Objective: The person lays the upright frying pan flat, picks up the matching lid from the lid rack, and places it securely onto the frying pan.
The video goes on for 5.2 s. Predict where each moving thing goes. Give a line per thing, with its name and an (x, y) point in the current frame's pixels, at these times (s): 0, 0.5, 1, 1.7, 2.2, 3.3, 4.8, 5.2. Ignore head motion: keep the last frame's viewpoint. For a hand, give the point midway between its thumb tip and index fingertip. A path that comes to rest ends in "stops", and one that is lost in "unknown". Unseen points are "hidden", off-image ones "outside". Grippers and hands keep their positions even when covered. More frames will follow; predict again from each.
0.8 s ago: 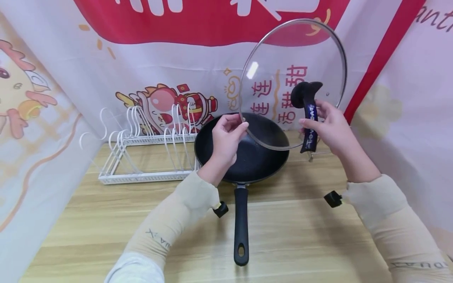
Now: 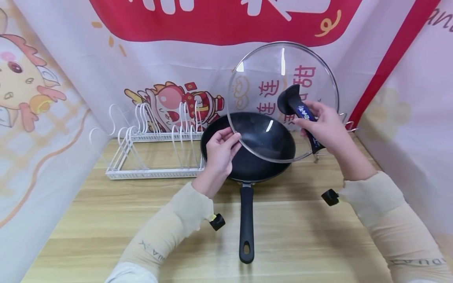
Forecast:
glass pan lid with black handle: (283, 102) (273, 110) (267, 115) (263, 123) (260, 125) (253, 131) (248, 140) (248, 142)
left hand: (234, 131) (225, 135) (219, 137) (215, 135) (215, 142) (209, 148) (207, 156) (207, 157)
right hand: (292, 111) (281, 114) (274, 115) (267, 115) (262, 117) (251, 121) (245, 129) (245, 130)

